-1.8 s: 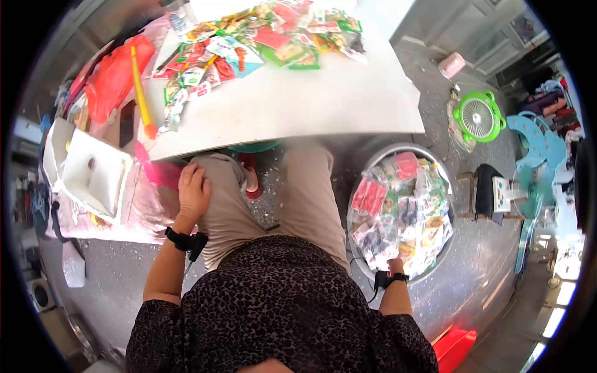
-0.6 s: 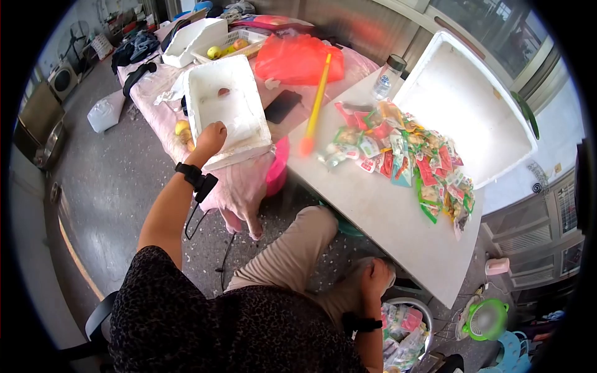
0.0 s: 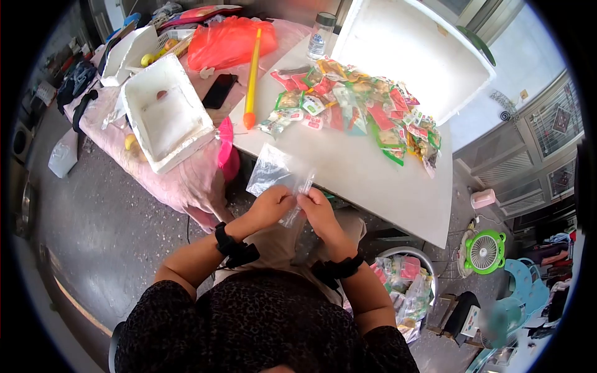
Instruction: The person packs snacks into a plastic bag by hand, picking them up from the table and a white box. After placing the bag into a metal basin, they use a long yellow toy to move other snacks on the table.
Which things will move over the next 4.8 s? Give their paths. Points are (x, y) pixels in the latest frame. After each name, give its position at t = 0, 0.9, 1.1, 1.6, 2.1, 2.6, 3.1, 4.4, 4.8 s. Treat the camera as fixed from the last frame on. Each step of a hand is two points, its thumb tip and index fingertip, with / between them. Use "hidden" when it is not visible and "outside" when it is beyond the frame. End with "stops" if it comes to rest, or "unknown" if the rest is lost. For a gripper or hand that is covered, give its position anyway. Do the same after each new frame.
clear zip bag: (280, 179) (294, 173) (291, 150) (301, 148) (302, 147) (304, 153) (310, 155) (343, 164) (345, 167)
blue and white snack packet: (352, 111) (352, 111) (352, 111) (348, 106) (356, 127) (359, 170) (359, 179) (353, 162) (356, 164)
left hand: (291, 199)/(288, 198) (280, 185)/(274, 181) (299, 179)/(300, 174) (314, 180)/(315, 176) (314, 181)/(314, 177) (318, 178)/(315, 176) (323, 176)/(318, 175) (355, 193)/(356, 188) (274, 139)/(277, 123)
right hand: (299, 195)/(296, 196) (315, 186)/(310, 188) (321, 184)/(317, 185) (352, 123)/(361, 112) (351, 156)/(357, 141) (371, 180)/(389, 172) (381, 184)/(382, 176) (368, 190)/(366, 187) (375, 194)/(374, 189)

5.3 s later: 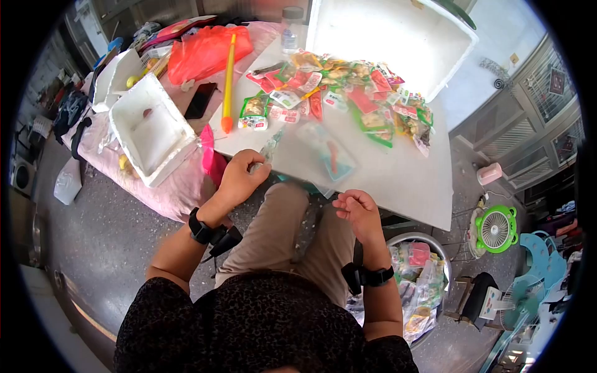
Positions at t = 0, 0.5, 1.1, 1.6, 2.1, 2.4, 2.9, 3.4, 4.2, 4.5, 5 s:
clear zip bag: (317, 157) (317, 157) (317, 154) (319, 156) (324, 159) (321, 157) (313, 153) (321, 165) (432, 237) (445, 283) (414, 289)
blue and white snack packet: (328, 152) (328, 152) (329, 149) (331, 151) (334, 154) (331, 154) (328, 151) (336, 165) (442, 230) (452, 279) (423, 289)
blue and white snack packet: (269, 151) (339, 179) (379, 194) (361, 204) (327, 175) (312, 163) (298, 155) (304, 162) (413, 234) (431, 283) (403, 289)
left hand: (267, 168)/(261, 163) (331, 225)/(336, 208) (341, 190)/(339, 180) (337, 178)/(335, 177) (338, 189)/(337, 188) (333, 196)/(334, 193) (327, 201)/(330, 194) (327, 212)/(335, 202) (272, 210)/(276, 203) stops
right hand: (349, 198)/(346, 191) (341, 205)/(333, 194) (386, 214)/(382, 206) (371, 220)/(374, 211) (350, 189)/(349, 179) (348, 189)/(352, 182) (341, 187)/(339, 180) (342, 188)/(338, 186) (448, 251)/(445, 249) (454, 293)/(450, 293) (421, 303)/(420, 301)

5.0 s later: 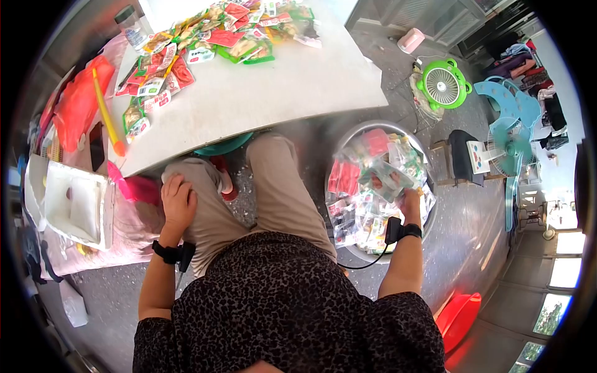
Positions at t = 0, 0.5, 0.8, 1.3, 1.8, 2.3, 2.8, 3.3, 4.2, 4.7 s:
clear zip bag: (387, 179) (401, 161) hidden hidden hidden hidden hidden hidden hidden hidden
clear zip bag: hidden hidden hidden hidden (74, 190) (161, 160) (162, 133) (171, 122) (179, 123) (182, 123)
green and white snack packet: (244, 48) (244, 48) (244, 48) (244, 48) (244, 48) (244, 48) (244, 48) (239, 47) (231, 51) (253, 111)
left hand: (191, 193)/(189, 185) (184, 193)/(181, 184) (121, 202)/(112, 195) (93, 217)/(95, 218) (84, 197)/(86, 201) (196, 156)/(191, 162) (178, 133)/(176, 133) (198, 133)/(196, 130) unknown
right hand: (405, 188)/(403, 187) (399, 176)/(397, 178) (320, 144)/(317, 140) (270, 162)/(269, 151) (263, 151)/(262, 142) (190, 148)/(190, 149) (225, 99)/(228, 92) (240, 62)/(237, 53) (238, 59)/(234, 58) (253, 92)/(255, 92)

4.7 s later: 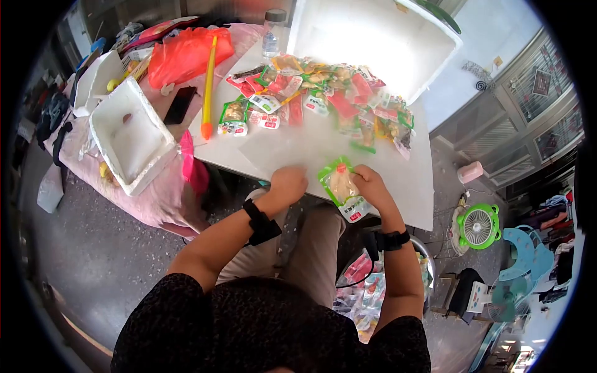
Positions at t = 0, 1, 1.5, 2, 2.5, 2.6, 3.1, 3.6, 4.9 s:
clear zip bag: (280, 157) (277, 159) (277, 163) (279, 163) (292, 163) (291, 162) (287, 158) stops
green and white snack packet: (343, 188) (331, 188) (334, 179) (330, 183) (304, 166) (303, 164) (300, 162) (294, 153) (292, 155)
green and white snack packet: (349, 127) (349, 127) (349, 127) (349, 127) (349, 127) (349, 127) (349, 127) (349, 127) (361, 182)
left hand: (302, 178)/(302, 174) (306, 175)/(301, 175) (307, 184)/(306, 183) (307, 185)/(307, 181) (311, 184)/(313, 178) (309, 182)/(310, 176) (312, 189)/(319, 179) (308, 185)/(319, 171) (307, 182)/(306, 181)
right hand: (353, 175)/(354, 175) (320, 207)/(320, 204) (350, 186)/(359, 176) (346, 189)/(350, 183) (328, 177)/(326, 173) (326, 178)/(325, 174) (323, 180)/(322, 178) (345, 156)/(346, 151) (377, 198)/(377, 184)

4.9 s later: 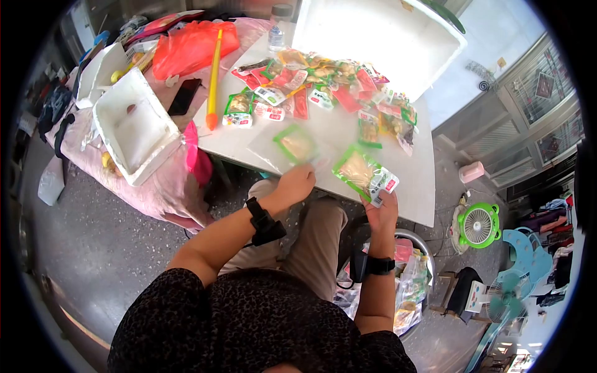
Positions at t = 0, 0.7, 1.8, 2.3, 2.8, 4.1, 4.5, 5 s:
green and white snack packet: (365, 174) (311, 166) (287, 150) stops
red snack packet: (346, 100) (346, 100) (346, 100) (346, 100) (346, 100) (354, 121) (371, 130) (373, 133)
small green-edged snack packet: (369, 130) (369, 130) (369, 130) (369, 130) (369, 130) hidden (391, 158) (398, 157)
left hand: (311, 174)/(310, 173) (316, 181)/(314, 179) (307, 176)/(306, 174) (301, 168)/(303, 151) stops
right hand: (380, 191)/(380, 177) (328, 178)/(323, 171) (310, 166)/(306, 165) (341, 158)/(340, 161) (379, 125)/(383, 122) (362, 134)/(361, 133) (371, 145)/(376, 141) (326, 109)/(328, 106)

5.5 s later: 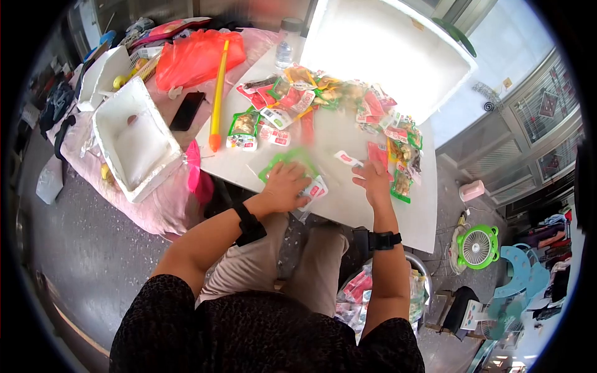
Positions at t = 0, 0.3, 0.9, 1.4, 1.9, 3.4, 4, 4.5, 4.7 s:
clear zip bag: (291, 177) (291, 177) (291, 177) (289, 174) (296, 180) (328, 187) (341, 235) (340, 273) (398, 289)
green and white snack packet: (299, 172) (299, 172) (299, 172) (298, 165) (299, 168) hidden (335, 235) (337, 275) (395, 290)
green and white snack packet: (290, 180) (290, 180) (290, 180) (282, 177) (283, 178) hidden (329, 238) (335, 277) (394, 292)
green and white snack packet: (343, 149) (335, 193) (340, 248) (348, 221) (332, 202) hidden (371, 262) (374, 297) (415, 302)
left hand: (305, 200)/(309, 181) (338, 223)/(335, 207) (327, 246)/(330, 244) (311, 209)/(310, 205) (312, 214)/(314, 209) (310, 193)/(314, 190) (350, 242)/(352, 241) (332, 253)/(335, 251) (277, 227)/(280, 221)
right hand: (368, 161)/(361, 164) (361, 206)/(355, 204) (363, 248)/(353, 235) (362, 231)/(360, 226) (342, 211)/(339, 204) (368, 197)/(367, 193) (398, 262)/(398, 257) (389, 292)/(389, 288) (421, 311)/(421, 311)

